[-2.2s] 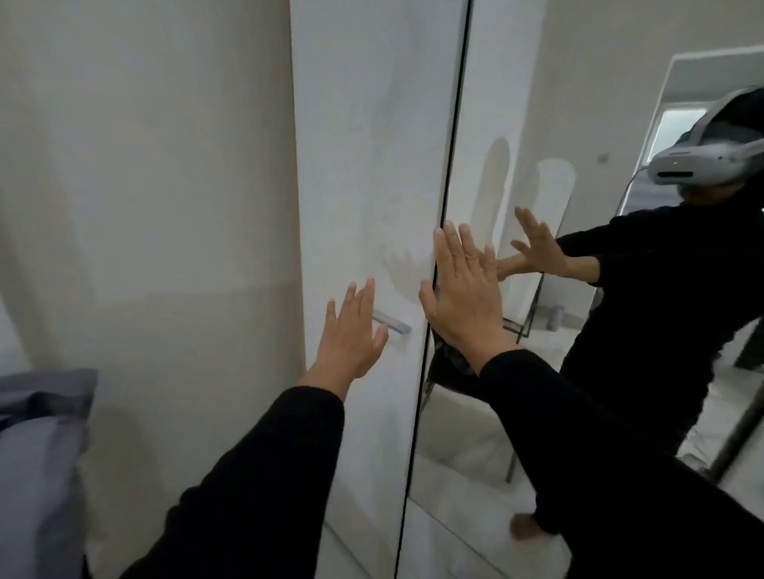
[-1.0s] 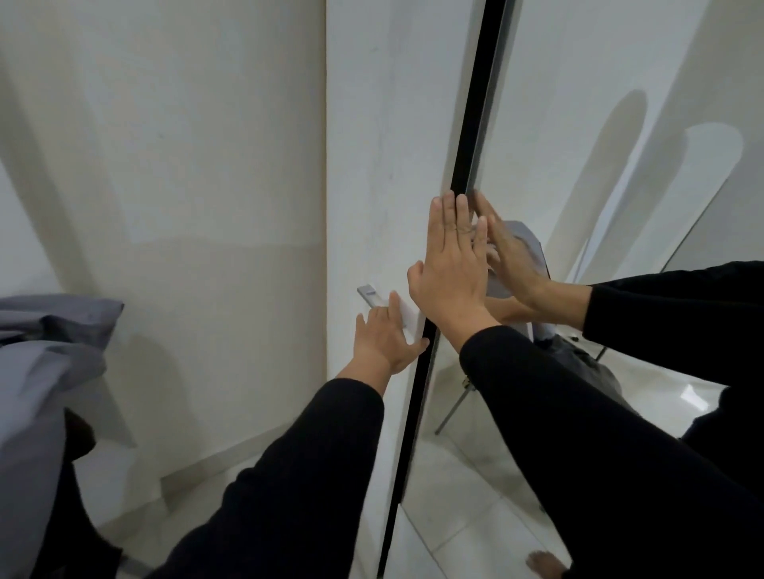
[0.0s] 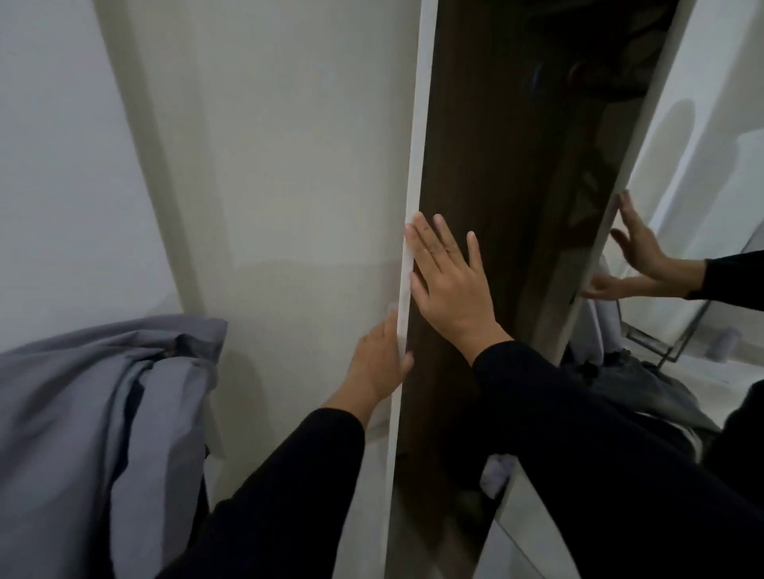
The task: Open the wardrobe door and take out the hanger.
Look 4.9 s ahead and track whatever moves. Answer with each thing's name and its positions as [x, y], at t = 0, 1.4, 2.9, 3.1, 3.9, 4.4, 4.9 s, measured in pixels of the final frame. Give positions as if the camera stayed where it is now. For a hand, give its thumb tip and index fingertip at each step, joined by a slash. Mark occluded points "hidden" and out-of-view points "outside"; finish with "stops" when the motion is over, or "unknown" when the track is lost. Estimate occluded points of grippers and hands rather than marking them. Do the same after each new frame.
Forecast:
white wardrobe door: [408, 245] [331, 190] [337, 129] stops
blue plastic hanger: hidden hidden [536, 60] [536, 60] [541, 63] [545, 46] [494, 55]
left hand: [419, 350]/[405, 305] [275, 277]/[247, 229] [502, 105]/[490, 72] [524, 86]/[511, 54] [535, 64]/[536, 74] [527, 64]/[532, 70] [445, 81]/[452, 95]
right hand: [414, 269]/[412, 224] [269, 219]/[258, 182] [534, 73]/[567, 26] [546, 60]/[583, 18] [565, 67]/[586, 50] [562, 75]/[587, 46] [522, 76]/[550, 34]

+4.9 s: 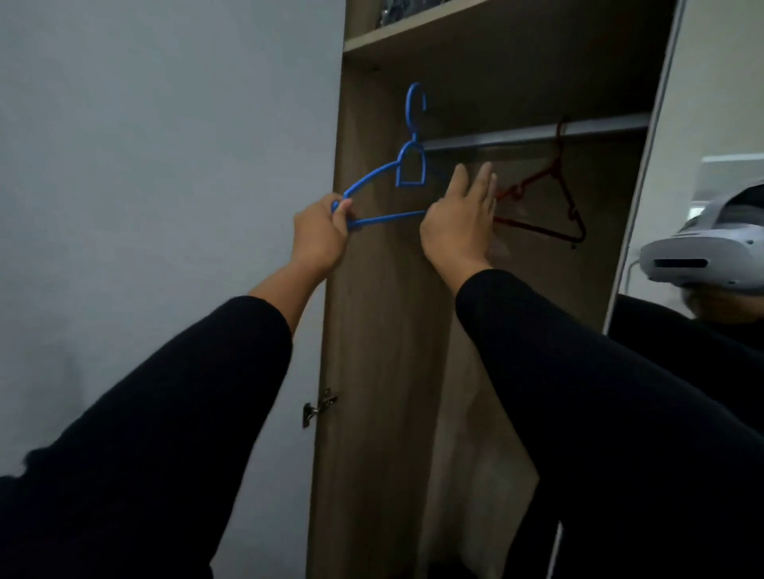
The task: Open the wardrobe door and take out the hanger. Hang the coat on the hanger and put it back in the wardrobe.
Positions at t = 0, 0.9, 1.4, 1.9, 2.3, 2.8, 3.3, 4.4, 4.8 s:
blue plastic hanger: [411, 177] hidden hidden outside outside outside outside hidden hidden
right hand: [441, 203]/[467, 163] outside/[4, 513] unknown

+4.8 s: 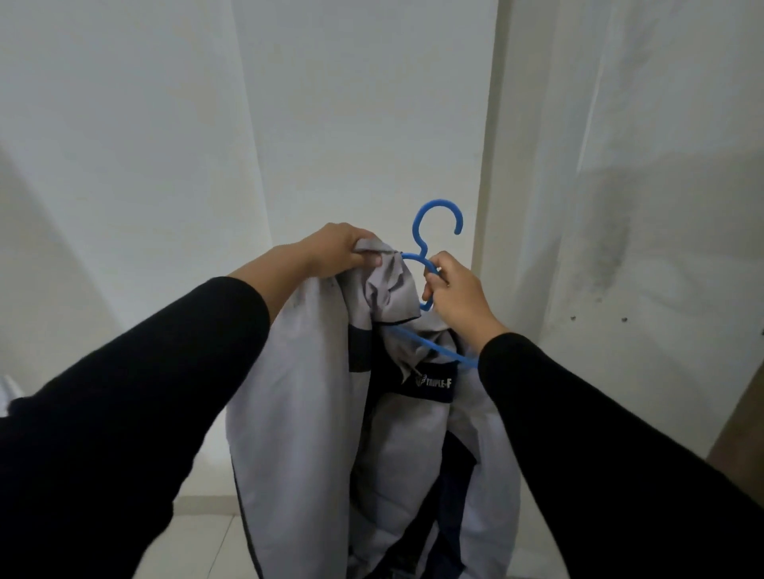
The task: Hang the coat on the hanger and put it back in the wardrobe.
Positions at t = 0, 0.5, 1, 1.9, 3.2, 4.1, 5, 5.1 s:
blue plastic hanger: [420, 281] [368, 290] [356, 294] [340, 285] [305, 119] [366, 172] [404, 232] [414, 208]
gray and navy jacket: [376, 424] [380, 431] [365, 439] [352, 447] [286, 473] [282, 495] [319, 454] [316, 440]
left hand: [377, 259]/[384, 251] [324, 253]/[348, 253] [309, 257]/[342, 256] [298, 267]/[312, 260] [264, 179]/[288, 143] [308, 218]/[342, 189] [311, 221]/[268, 237] [304, 204]/[276, 224]
right hand: [433, 269]/[424, 274] [394, 312]/[382, 320] [372, 324]/[362, 320] [481, 324]/[477, 327] [510, 196]/[573, 140] [403, 182]/[414, 176] [457, 226]/[492, 251] [468, 208]/[489, 238]

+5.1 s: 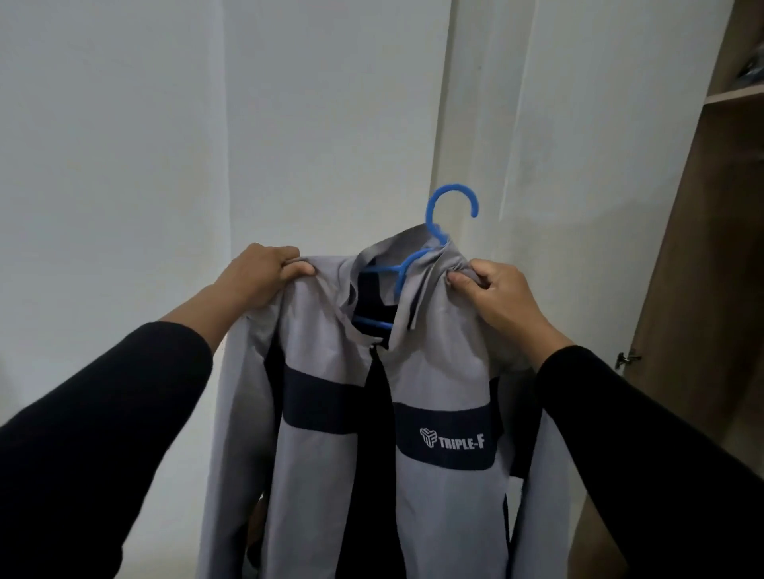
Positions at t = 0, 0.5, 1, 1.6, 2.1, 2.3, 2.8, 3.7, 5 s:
blue plastic hanger: [408, 270] [425, 240] [441, 251] [471, 231] [610, 225] [705, 219] outside [709, 219] outside
gray and navy jacket: [388, 430] [392, 405] [403, 412] [427, 406] [507, 412] [562, 404] [670, 398] [635, 329] [729, 295]
left hand: [320, 261]/[285, 276] [389, 281]/[357, 271] [413, 279]/[400, 283] [400, 230]/[362, 244] [492, 223]/[464, 227] [537, 212]/[507, 217] [649, 232]/[598, 240] [634, 220]/[609, 227] [745, 187]/[724, 195]
right hand: [448, 273]/[462, 294] [460, 250]/[461, 269] [470, 264]/[483, 287] [513, 272]/[517, 239] [611, 219]/[594, 212] [672, 214]/[650, 210] outside/[758, 244] [728, 229]/[723, 228] outside

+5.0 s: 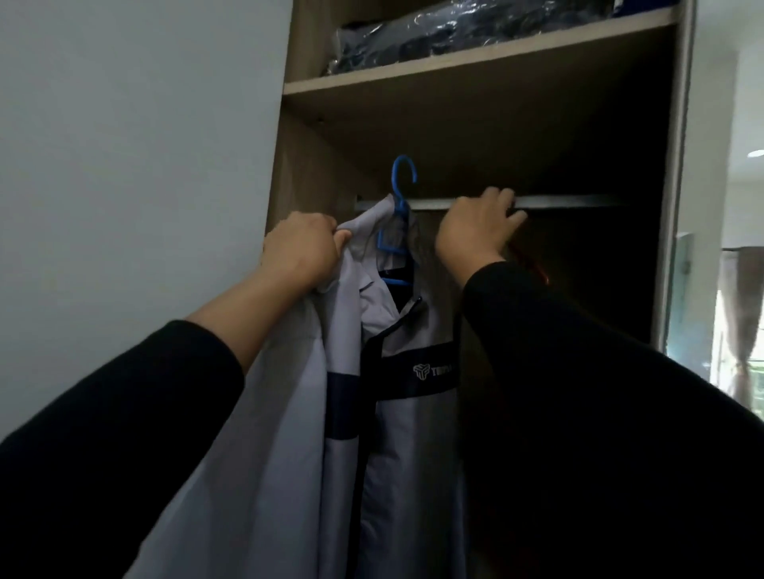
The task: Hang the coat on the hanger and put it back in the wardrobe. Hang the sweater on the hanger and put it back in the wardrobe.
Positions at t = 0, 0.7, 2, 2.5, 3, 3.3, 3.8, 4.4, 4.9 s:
blue plastic hanger: [395, 233] [420, 227] [507, 207] [507, 207] [507, 207] [507, 207] [507, 207] hidden hidden
gray and navy jacket: [352, 412] [389, 371] [396, 420] [396, 420] [396, 420] [396, 420] [396, 420] [396, 420] hidden
red plastic hanger: [535, 269] [499, 222] [545, 257] [549, 240] [544, 209] [484, 250] hidden hidden hidden
left hand: [347, 226]/[326, 238] [386, 241]/[379, 250] [401, 227]/[377, 236] [461, 256]/[451, 265] [445, 220]/[443, 235] [354, 256]/[362, 280] unknown
right hand: [457, 216]/[471, 208] [490, 248]/[495, 253] [466, 238]/[477, 246] [475, 241]/[462, 249] [457, 205]/[446, 217] [427, 214]/[425, 223] [105, 212]/[146, 269] unknown

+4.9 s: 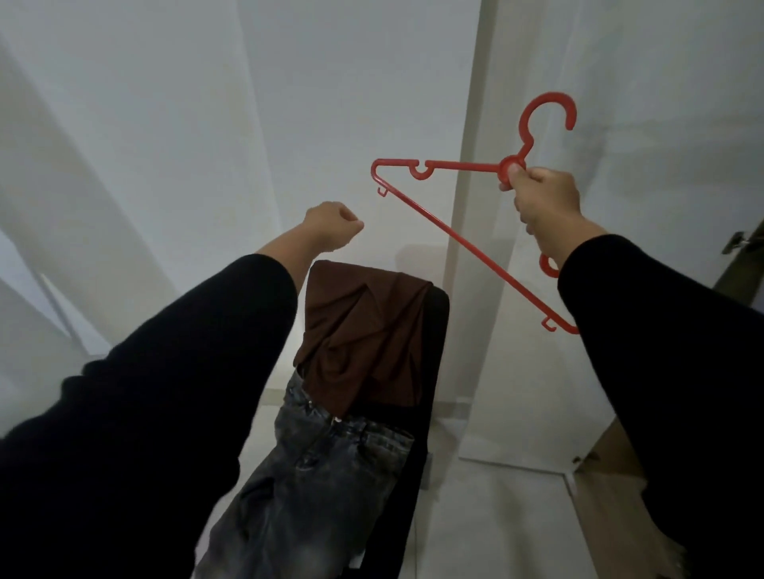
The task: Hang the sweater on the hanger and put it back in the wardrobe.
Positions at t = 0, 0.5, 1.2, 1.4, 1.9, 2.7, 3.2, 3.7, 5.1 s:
red plastic hanger: [489, 209] [441, 208] [444, 217] [439, 221] [441, 218] [437, 221] [454, 224] [418, 197] [458, 77]
dark brown sweater: [362, 337] [362, 337] [362, 337] [397, 305] [381, 287] [380, 302] [384, 293] [307, 229] [271, 297]
left hand: [363, 222]/[355, 225] [406, 259]/[392, 260] [391, 276]/[385, 280] [400, 275]/[381, 284] [384, 245]/[385, 254] [402, 258]/[375, 264] [401, 255]/[385, 252] [377, 169]/[383, 167] [378, 143]/[380, 147]
right hand: [510, 159]/[498, 181] [450, 177]/[444, 193] [451, 195]/[447, 207] [446, 199]/[441, 211] [449, 190]/[443, 203] [445, 196]/[441, 211] [462, 195]/[460, 212] [389, 165]/[406, 180] [489, 9]/[467, 34]

